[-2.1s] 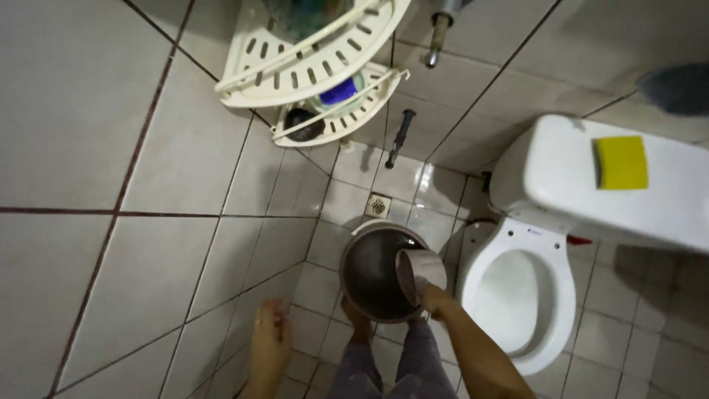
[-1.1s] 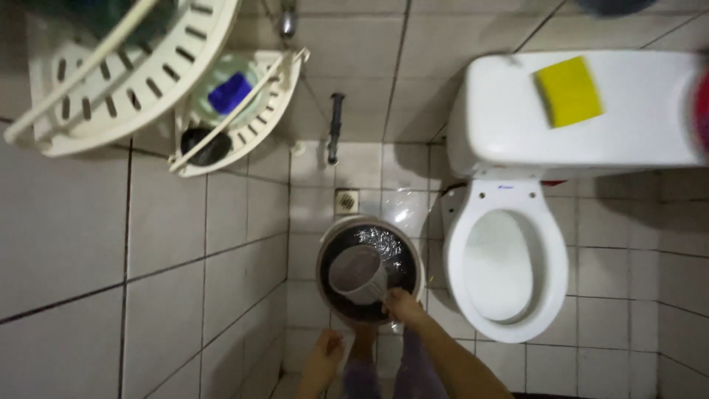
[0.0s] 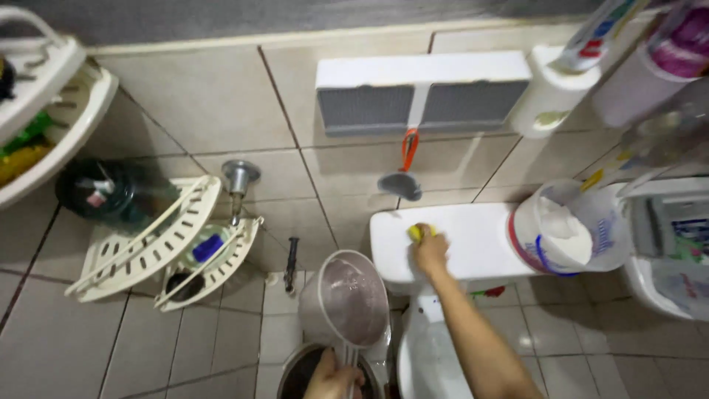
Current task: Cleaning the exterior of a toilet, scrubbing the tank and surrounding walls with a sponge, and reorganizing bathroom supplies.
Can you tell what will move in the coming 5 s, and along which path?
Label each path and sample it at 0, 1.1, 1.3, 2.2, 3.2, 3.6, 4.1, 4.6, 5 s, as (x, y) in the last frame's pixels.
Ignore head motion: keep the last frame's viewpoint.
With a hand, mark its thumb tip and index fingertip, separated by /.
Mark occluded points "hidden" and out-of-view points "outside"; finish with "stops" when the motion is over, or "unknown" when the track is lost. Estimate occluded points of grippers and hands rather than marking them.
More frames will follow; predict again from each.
pale pink water dipper: (347, 301) (370, 270) (359, 262) (325, 225) (284, 271) (307, 268) (308, 269) (307, 280) (311, 286)
yellow and green sponge: (420, 233) (470, 49) (355, 54) (409, 48) (420, 52) (378, 70) (368, 72) (473, 70) (443, 74)
gray soap holder flip lid: (472, 104) (472, 104) (472, 104) (472, 104) (472, 104) (472, 104) (472, 104) (472, 104) (497, 121)
left hand: (357, 372)/(354, 366) (369, 336)/(375, 345) (351, 337)/(349, 343) (319, 312)/(319, 307) (280, 351)/(280, 351) (299, 346)/(299, 346) (301, 350)/(303, 351) (298, 359)/(301, 356) (302, 368)/(309, 362)
right hand: (420, 245)/(416, 229) (473, 68)/(481, 43) (368, 74)/(366, 66) (408, 66)/(419, 70) (421, 63)/(429, 67) (384, 82)/(384, 79) (376, 87)/(378, 83) (474, 82)/(471, 86) (444, 87)/(443, 89)

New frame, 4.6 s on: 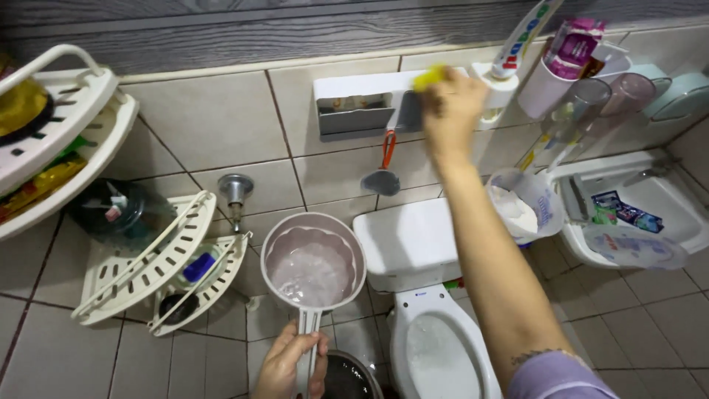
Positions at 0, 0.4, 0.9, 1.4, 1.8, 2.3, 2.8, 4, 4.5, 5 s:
pale pink water dipper: (314, 265) (318, 269) (318, 275) (323, 278) (330, 273) (335, 273) (330, 283) (386, 251) (426, 215) (428, 214)
yellow and green sponge: (430, 79) (409, 83) (416, 94) (426, 122) (430, 116) (402, 119) (409, 103) (447, 108) (473, 132) (351, 143)
gray soap holder flip lid: (354, 120) (354, 120) (354, 120) (354, 120) (354, 120) (354, 120) (354, 120) (354, 120) (354, 120) (345, 131)
gray soap holder flip lid: (411, 111) (461, 98) (454, 96) (439, 98) (422, 103) (444, 102) stops
left hand: (316, 332)/(317, 331) (321, 339)/(325, 335) (320, 344)/(327, 355) (324, 342)/(328, 335) (331, 335)/(331, 336) (334, 339)/(336, 337) (329, 349)/(333, 347) (374, 296)/(383, 298) (411, 248)/(401, 246) (319, 138)/(363, 140)
right hand: (432, 88)/(430, 91) (410, 93)/(410, 95) (414, 111)/(413, 106) (427, 121)/(432, 116) (430, 114)/(431, 84) (398, 124)/(397, 116) (401, 111)/(397, 106) (432, 118)/(448, 96) (463, 147)/(464, 123) (368, 154)/(362, 143)

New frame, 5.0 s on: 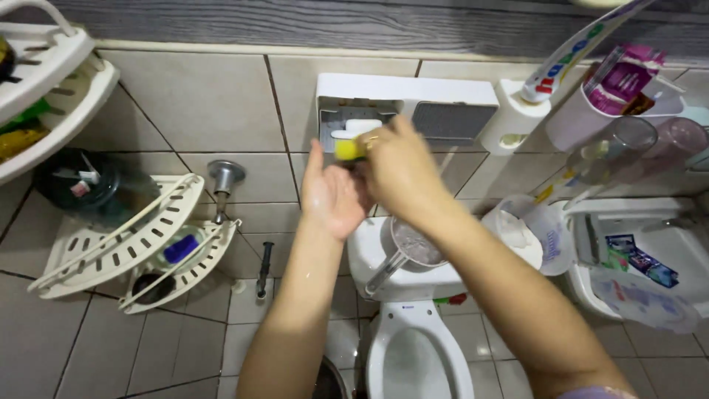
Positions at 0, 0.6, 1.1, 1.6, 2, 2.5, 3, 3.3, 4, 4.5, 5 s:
yellow and green sponge: (349, 150) (392, 139) (388, 160) (351, 168) (349, 170) (374, 160) (377, 146) (394, 136) (349, 149) (356, 132) (456, 124)
gray soap holder flip lid: (338, 140) (354, 140) (353, 142) (342, 147) (343, 143) (356, 146) (350, 141) (359, 141) (338, 134) (341, 136) (356, 141)
left hand: (315, 139)/(363, 148) (322, 124)/(380, 125) (325, 129)/(376, 132) (322, 131)/(372, 137) (324, 131)/(367, 133) (328, 127)/(372, 124) (324, 126)/(376, 131) (328, 122)/(372, 117) (330, 128)/(364, 129) (325, 121)/(362, 128) (356, 136)/(406, 153)
right hand: (365, 165)/(361, 151) (398, 162)/(395, 143) (399, 164)/(386, 154) (371, 171)/(362, 164) (363, 174)/(350, 164) (397, 164)/(384, 157) (385, 159)/(376, 147) (411, 154)/(396, 139) (365, 155)/(353, 143) (368, 148)/(359, 134) (466, 136)/(452, 110)

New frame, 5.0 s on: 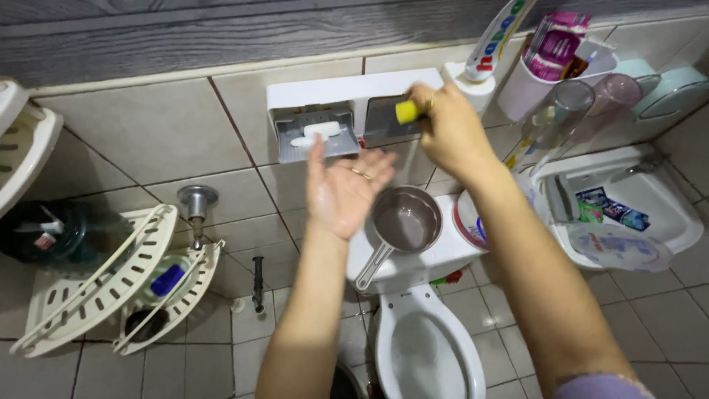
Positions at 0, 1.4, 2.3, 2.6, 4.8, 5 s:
yellow and green sponge: (408, 112) (402, 155) (469, 174) (461, 190) (435, 229) (435, 229)
gray soap holder flip lid: (393, 115) (389, 135) (398, 139) (401, 134) (393, 135) (393, 135)
left hand: (314, 140)/(368, 147) (365, 131)/(389, 127) (371, 131)/(382, 127) (373, 129)/(383, 125) (395, 92)/(381, 74) (413, 76)/(419, 61)
right hand: (420, 122)/(401, 100) (415, 153)/(407, 154) (465, 188)/(462, 170) (456, 200)/(458, 183) unknown

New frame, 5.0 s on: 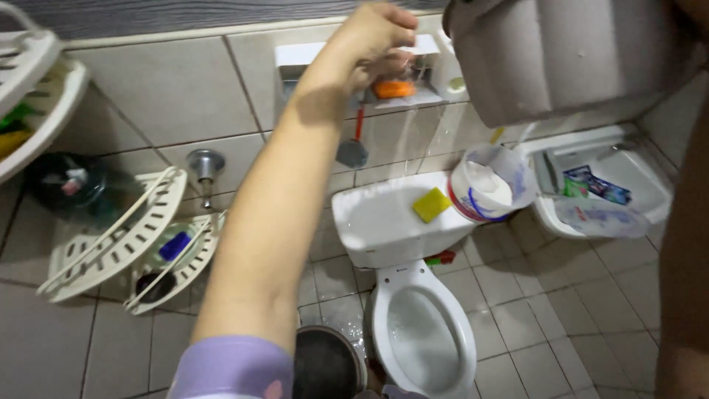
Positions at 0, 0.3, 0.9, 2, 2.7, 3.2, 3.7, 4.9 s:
pale pink water dipper: hidden (517, 197) (326, 373) (354, 288) (465, 119) (514, 174) (531, 204) (490, 200)
gray soap holder flip lid: (401, 95) (401, 95) (401, 95) (401, 95) (401, 95) (401, 95) (412, 68) (404, 68)
left hand: (410, 39)/(416, 25) (354, 113)/(362, 113) outside (357, 346)/(342, 319) (418, 97)/(416, 90) (382, 108)/(388, 100) (377, 55)/(379, 48) (303, 70)/(290, 59)

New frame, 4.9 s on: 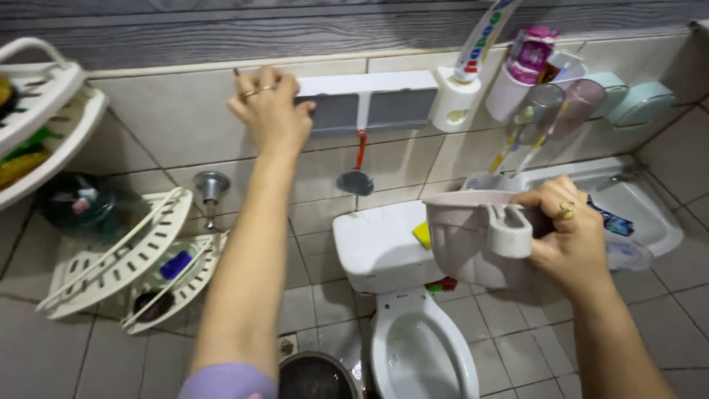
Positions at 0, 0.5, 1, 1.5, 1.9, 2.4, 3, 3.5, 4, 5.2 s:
pale pink water dipper: (484, 238) (392, 164) (469, 154) (548, 213) (409, 121) (517, 207) (548, 278) (535, 290) (538, 297) (548, 300)
small gray drip tray: (332, 132) (332, 132) (332, 132) (332, 132) (332, 132) (332, 132) (329, 145) (301, 162) (320, 153) (332, 138)
left hand: (310, 106)/(298, 96) (316, 119)/(321, 128) (317, 106)/(311, 92) (403, 100)/(420, 79) (327, 103)/(330, 78) (313, 140)/(300, 147) (320, 137)/(314, 149) (307, 174)/(290, 176) (313, 146)/(305, 161) (317, 136)/(308, 146)
right hand: (504, 222)/(515, 217) (379, 132)/(394, 117) (486, 116)/(506, 94) (550, 180)/(573, 166) (371, 77)/(401, 65) (527, 177)/(551, 163) (566, 252)/(589, 256) (551, 264)/(577, 269) (562, 274)/(584, 282) (565, 281)/(583, 276)

